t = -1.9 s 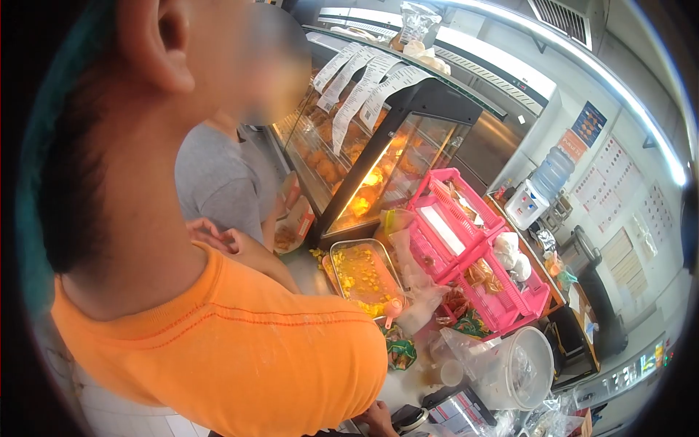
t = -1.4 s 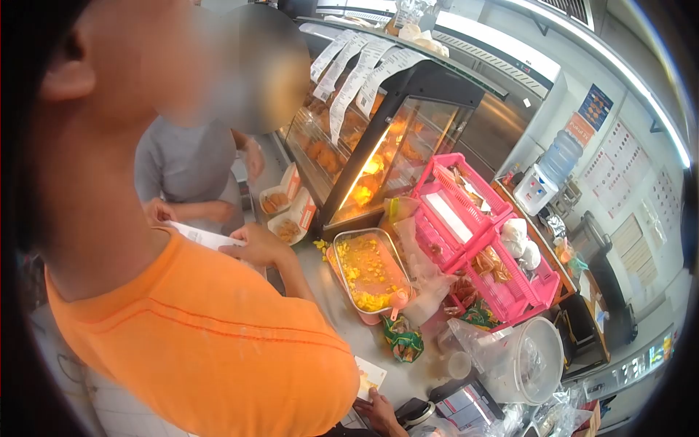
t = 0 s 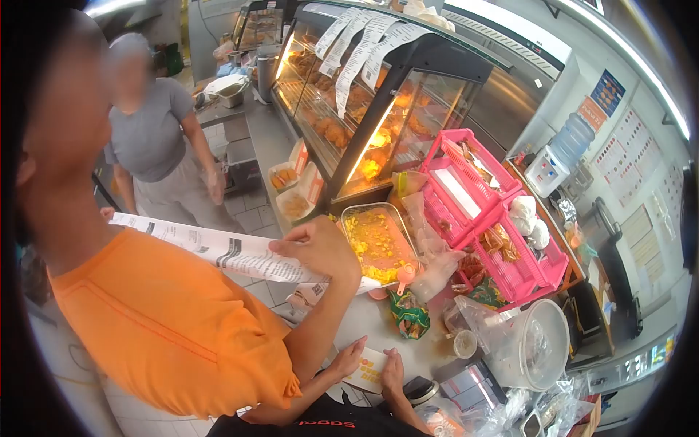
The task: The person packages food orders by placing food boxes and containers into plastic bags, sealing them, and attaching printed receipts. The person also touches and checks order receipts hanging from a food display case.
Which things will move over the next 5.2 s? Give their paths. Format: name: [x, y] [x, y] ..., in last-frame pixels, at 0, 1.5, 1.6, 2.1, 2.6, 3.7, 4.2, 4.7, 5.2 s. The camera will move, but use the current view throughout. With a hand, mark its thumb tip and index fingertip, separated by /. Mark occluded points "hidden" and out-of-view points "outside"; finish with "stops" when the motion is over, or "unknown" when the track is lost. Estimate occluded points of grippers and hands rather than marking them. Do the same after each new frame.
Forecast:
white food box with yellow lettering: [369, 369] outside outside outside [531, 431] outside [448, 434] stops
clear plastic bag: [446, 417] [446, 417] [446, 417] [436, 418] [434, 419] [442, 436] [465, 409] [448, 432] [469, 436]
left hand: [362, 341]/[366, 338] [440, 426]/[436, 397] outside/[461, 411] [484, 425]/[481, 415] [469, 427]/[467, 426] outside/[486, 424] outside/[514, 412] outside/[495, 432] outside/[521, 425]
right hand: [394, 351]/[384, 352] outside/[437, 435] outside outside/[500, 433] outside/[535, 430] [452, 434]/[461, 414] outside outside outside

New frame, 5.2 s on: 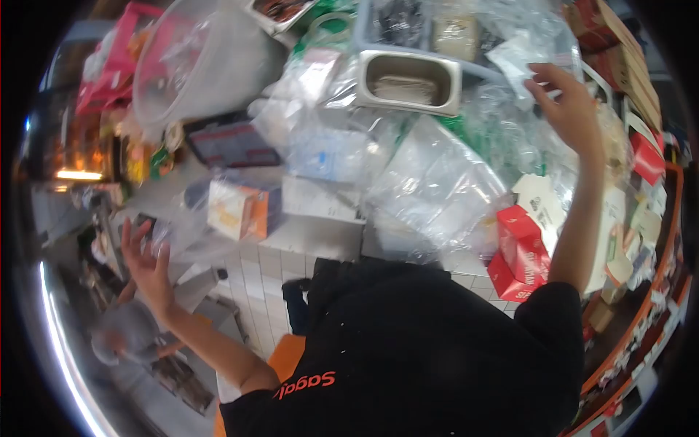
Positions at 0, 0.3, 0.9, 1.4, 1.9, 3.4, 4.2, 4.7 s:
black plastic utensil: hidden hidden hidden hidden [531, 117] [582, 377] [616, 359] [630, 342]
left hand: [165, 246]/[130, 220] [169, 250]/[133, 222] [176, 262]/[128, 226] [452, 138]/[454, 133] [518, 76]/[524, 92] [592, 388]/[594, 373] [621, 356]/[618, 355] [628, 348]/[630, 344]
right hand: [529, 83]/[532, 68] [613, 75]/[613, 78] [491, 62]/[501, 59] [536, 67]/[542, 70] [553, 164]/[560, 160] [568, 380]/[570, 370] outside [616, 380]/[621, 373]

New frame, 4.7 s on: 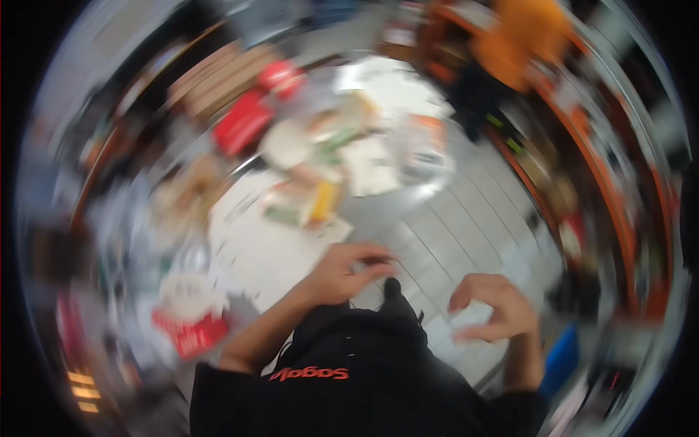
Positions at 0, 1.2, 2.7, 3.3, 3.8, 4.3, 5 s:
black plastic utensil: [377, 261] outside hidden hidden [100, 393] [124, 414] [278, 433]
left hand: [389, 272]/[393, 261] outside unknown
right hand: [456, 338]/[457, 313] outside [103, 389]/[104, 387] [107, 386]/[109, 384] [102, 398]/[105, 396] [124, 418]/[128, 415] outside

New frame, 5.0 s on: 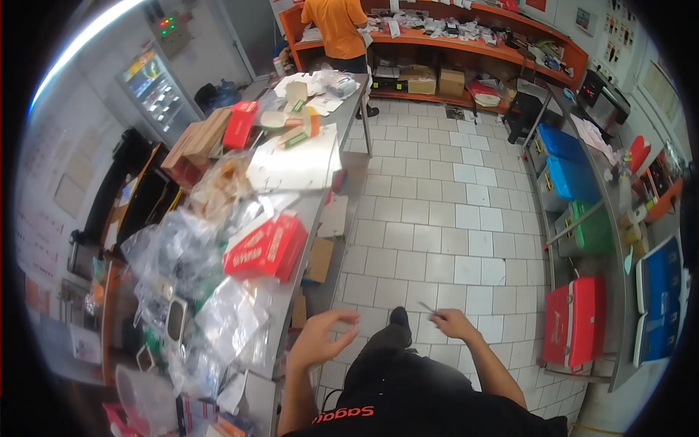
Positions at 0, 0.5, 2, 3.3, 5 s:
black plastic utensil: [430, 311] hidden hidden [276, 368] hidden
left hand: [357, 333]/[355, 319] [396, 187]/[388, 184] [285, 391]/[280, 395] [248, 393]/[234, 391] unknown
right hand: [434, 321]/[438, 323] [491, 286]/[492, 286] [399, 249]/[398, 246] [276, 373]/[282, 367] unknown

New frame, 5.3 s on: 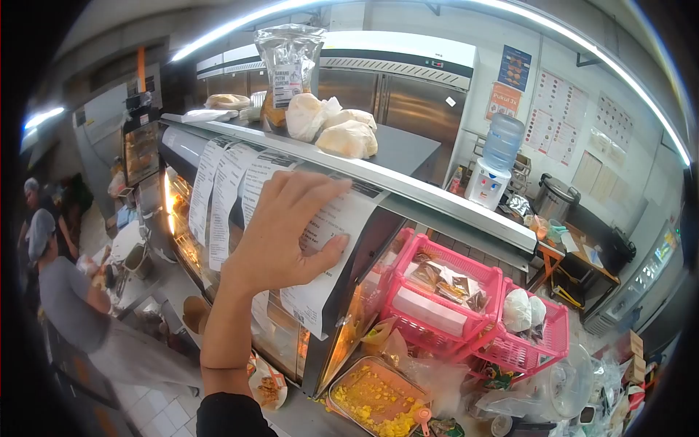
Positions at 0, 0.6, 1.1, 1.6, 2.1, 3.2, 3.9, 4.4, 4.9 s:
left hand: [340, 239]/[344, 188] [328, 239]/[335, 189] [262, 218]/[265, 189] [312, 216]/[325, 178] [280, 232]/[286, 199] [239, 187]/[242, 162] [270, 314]/[282, 301] outside outside

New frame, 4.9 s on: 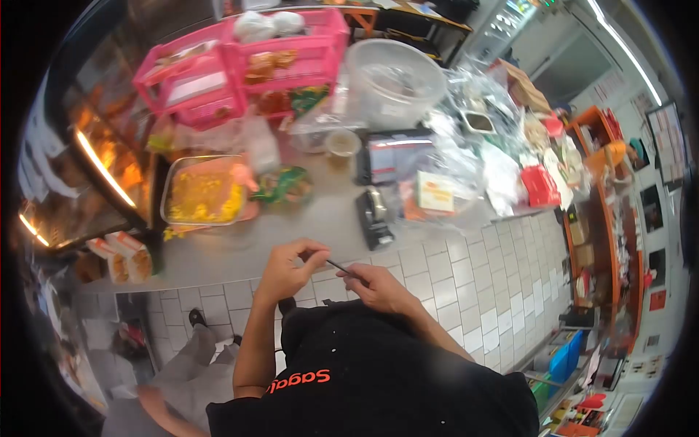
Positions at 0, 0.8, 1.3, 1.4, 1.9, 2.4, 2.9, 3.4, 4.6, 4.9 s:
white food box with yellow lettering: [435, 192] [435, 192] [435, 192] [435, 192] [435, 192] [435, 192] [435, 192] [446, 189] [475, 203] [497, 189]
orange and blue katsu box: [417, 203] [417, 203] [417, 203] [417, 203] [417, 203] [417, 203] [417, 203] [444, 188] [455, 222] [480, 218]
clear plastic bag: [439, 201] [431, 183] [420, 191] [436, 181] [445, 179] [446, 188] [449, 192] [417, 201] [436, 220] [464, 218]
black plastic utensil: [343, 269] [469, 169] [418, 165] [409, 163] [411, 179] hidden hidden hidden hidden hidden
left hand: [323, 254]/[323, 248] [455, 159]/[444, 150] [453, 169]/[433, 152] [458, 164]/[437, 147] [467, 149]/[445, 138] [479, 163]/[457, 159] [486, 183]/[450, 164] [448, 205]/[432, 179] [454, 186]/[450, 193] [484, 200]/[469, 206]
right hand: [350, 280]/[345, 274] [475, 181]/[472, 164] [429, 170]/[422, 168] [422, 170]/[420, 166] [435, 188]/[422, 186] [482, 188]/[466, 182] [536, 161]/[525, 131] [446, 203]/[438, 188] [494, 215]/[508, 211] [523, 211]/[527, 165]

